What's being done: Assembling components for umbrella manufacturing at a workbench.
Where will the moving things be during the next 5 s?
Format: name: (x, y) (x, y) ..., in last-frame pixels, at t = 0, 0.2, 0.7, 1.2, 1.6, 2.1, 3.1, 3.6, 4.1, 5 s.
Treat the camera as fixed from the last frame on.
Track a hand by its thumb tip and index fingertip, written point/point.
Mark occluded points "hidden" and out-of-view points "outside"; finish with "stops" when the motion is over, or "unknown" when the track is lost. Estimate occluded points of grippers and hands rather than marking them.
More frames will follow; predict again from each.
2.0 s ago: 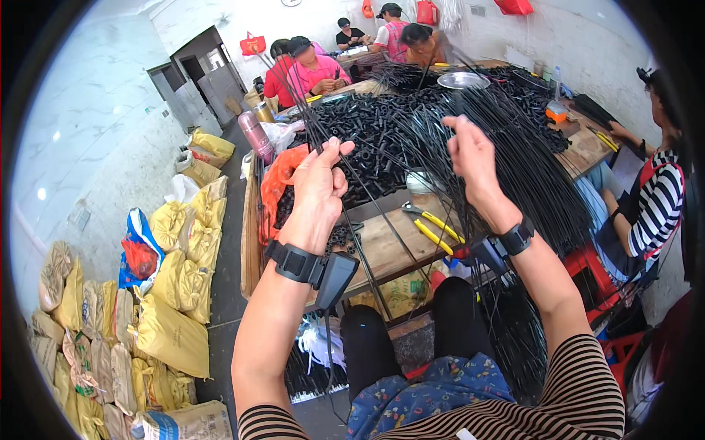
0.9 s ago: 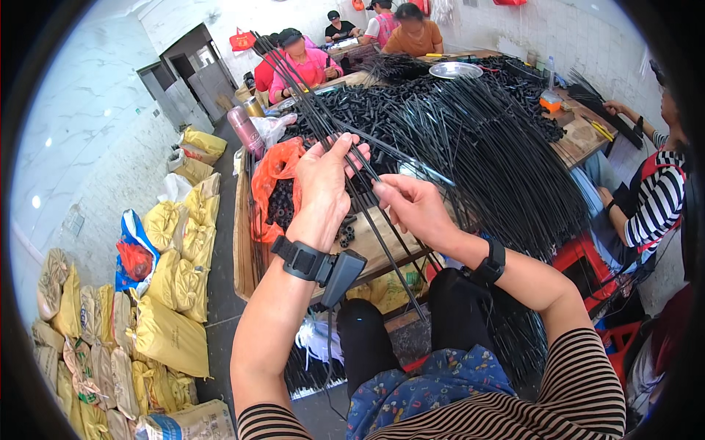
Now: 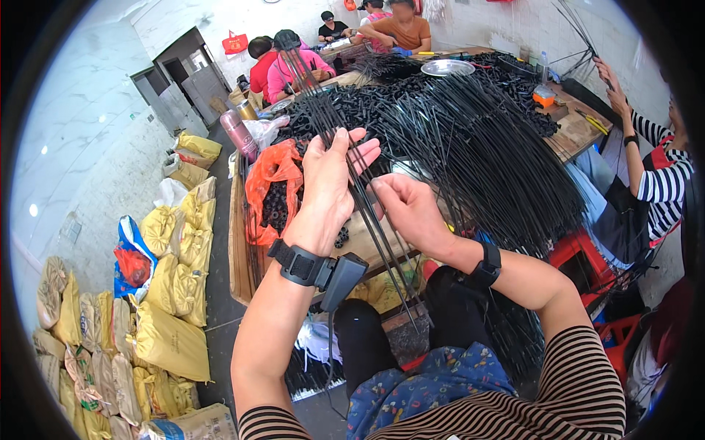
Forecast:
bundle of black umbrella ribs: (355, 181) (346, 196) (351, 204) (355, 223) (350, 231) (333, 225) (376, 269) (376, 256) (376, 244) (374, 244)
left hand: (342, 127)/(345, 132) (336, 141)/(344, 149) (358, 196)/(371, 187) (359, 201)/(379, 203) (353, 204)/(370, 206) (332, 198)/(350, 198) (387, 282)/(395, 284) (372, 298)/(358, 289) (391, 284)/(387, 236) (394, 278)/(384, 240)
right hand: (380, 178)/(373, 191) (383, 163)/(384, 175) (355, 182)/(335, 170) (355, 199)/(334, 197) (353, 206)/(346, 207) (348, 205)/(346, 202) (376, 190)/(373, 187) (377, 205)/(388, 215) (396, 177)/(400, 181) (412, 165)/(410, 165)

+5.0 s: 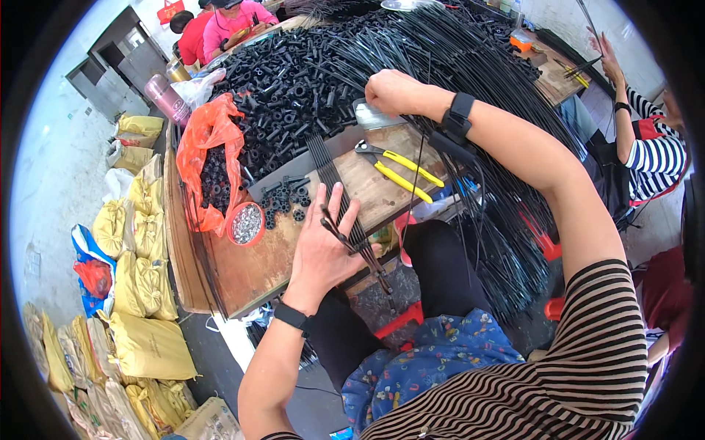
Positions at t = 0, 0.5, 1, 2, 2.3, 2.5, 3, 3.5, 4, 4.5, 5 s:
left hand: (374, 248)/(356, 203) (377, 250)/(354, 198) (376, 250)/(346, 194) (374, 249)/(343, 200) (374, 251)/(344, 199) (374, 251)/(344, 198) (375, 253)/(344, 198) (377, 252)/(345, 195) (378, 252)/(346, 195) (380, 252)/(336, 193) (379, 253)/(343, 193)
right hand: (380, 107)/(377, 107) (377, 102)/(377, 102) (363, 106)/(361, 104) (340, 133)/(339, 132) (341, 134)/(340, 134) (341, 133)/(341, 133) (338, 135)/(336, 134) (337, 132)/(329, 131) (336, 134)/(311, 129) (337, 135)/(305, 126) (338, 137)/(303, 128)

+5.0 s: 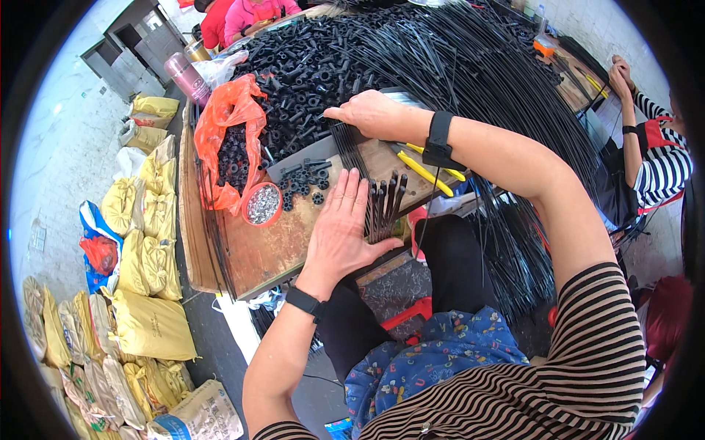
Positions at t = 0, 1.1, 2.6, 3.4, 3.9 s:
left hand: (396, 243)/(364, 178) (396, 242)/(366, 179) (397, 241)/(366, 178) (397, 246)/(375, 184) (397, 245)/(376, 190)
right hand: (360, 124)/(326, 112) (367, 121)/(362, 119) (362, 116)/(352, 115) (398, 95)/(397, 92) (369, 116)/(366, 115)

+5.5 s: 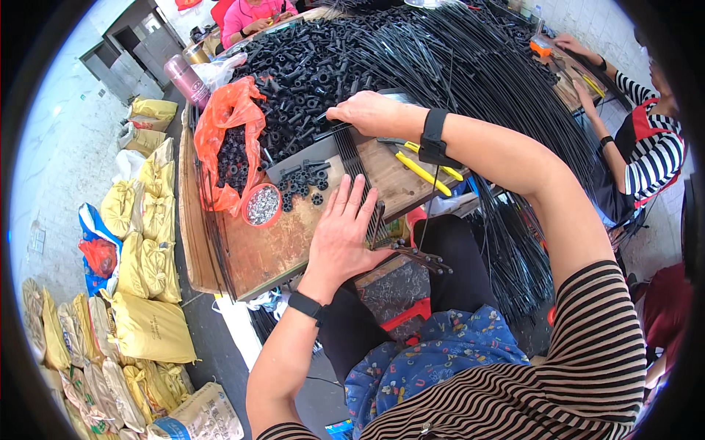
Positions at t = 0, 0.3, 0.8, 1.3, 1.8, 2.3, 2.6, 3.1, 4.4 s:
bundle of black umbrella ribs: (365, 198) (363, 196) (365, 197) (365, 196) (364, 195) (364, 196) (366, 197) (370, 207) (368, 213)
right hand: (350, 120)/(332, 116) (355, 117)/(344, 114) (363, 120)/(357, 116) (360, 122)/(355, 118) (374, 93)/(369, 91) (398, 98)/(397, 97) (399, 96)/(398, 96) (352, 58)/(350, 56) (415, 148)/(400, 148)

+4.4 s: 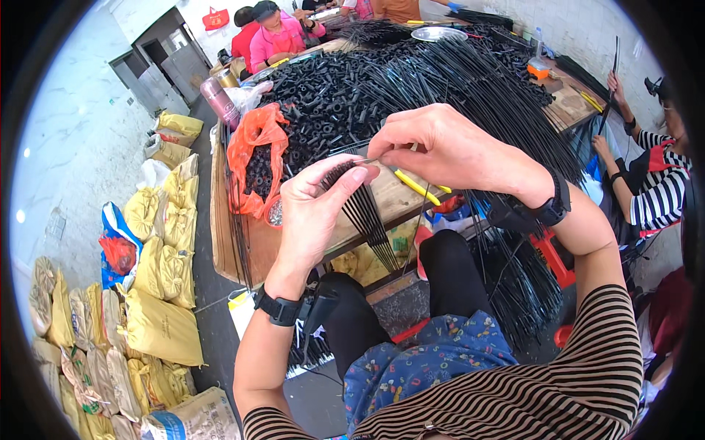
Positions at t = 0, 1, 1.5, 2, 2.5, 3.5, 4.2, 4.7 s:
bundle of black umbrella ribs: (361, 207) (366, 202) (365, 205) (367, 206) (370, 207) (249, 194) (346, 273) (359, 302)
thin metal wire: (372, 161) (373, 154) (369, 156) (373, 159) (384, 153) hidden hidden hidden
left hand: (362, 173)/(365, 159) (370, 171)/(373, 155) (369, 167)/(374, 158) (373, 167)/(380, 167) (378, 167)/(387, 174) (281, 187)/(301, 188) (274, 229)/(240, 211) (366, 306)/(356, 322)
right hand: (393, 157)/(382, 157) (383, 157)/(374, 150) (393, 150)/(387, 146) (395, 154)/(387, 150) (409, 149)/(391, 133) (359, 158)/(348, 151) (397, 301)/(402, 300) (388, 301)/(393, 297)

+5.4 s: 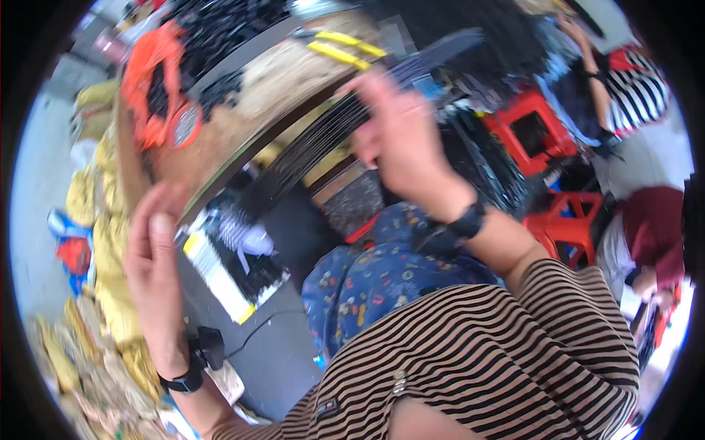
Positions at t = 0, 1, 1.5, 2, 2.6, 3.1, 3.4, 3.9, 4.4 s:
bundle of black umbrella ribs: (336, 126) (275, 158) (281, 143) (288, 160) (291, 158) (288, 159) (303, 178) (288, 141) (294, 154)
left hand: (164, 210)/(171, 184) (231, 75)/(238, 78) unknown
right hand: (367, 99)/(352, 101) (261, 160)/(270, 173) (286, 132)/(284, 158) (286, 138)/(282, 161) (289, 139)/(288, 164) (287, 139)/(282, 164) (299, 153)/(291, 173) (289, 130)/(285, 156) (294, 132)/(290, 156)

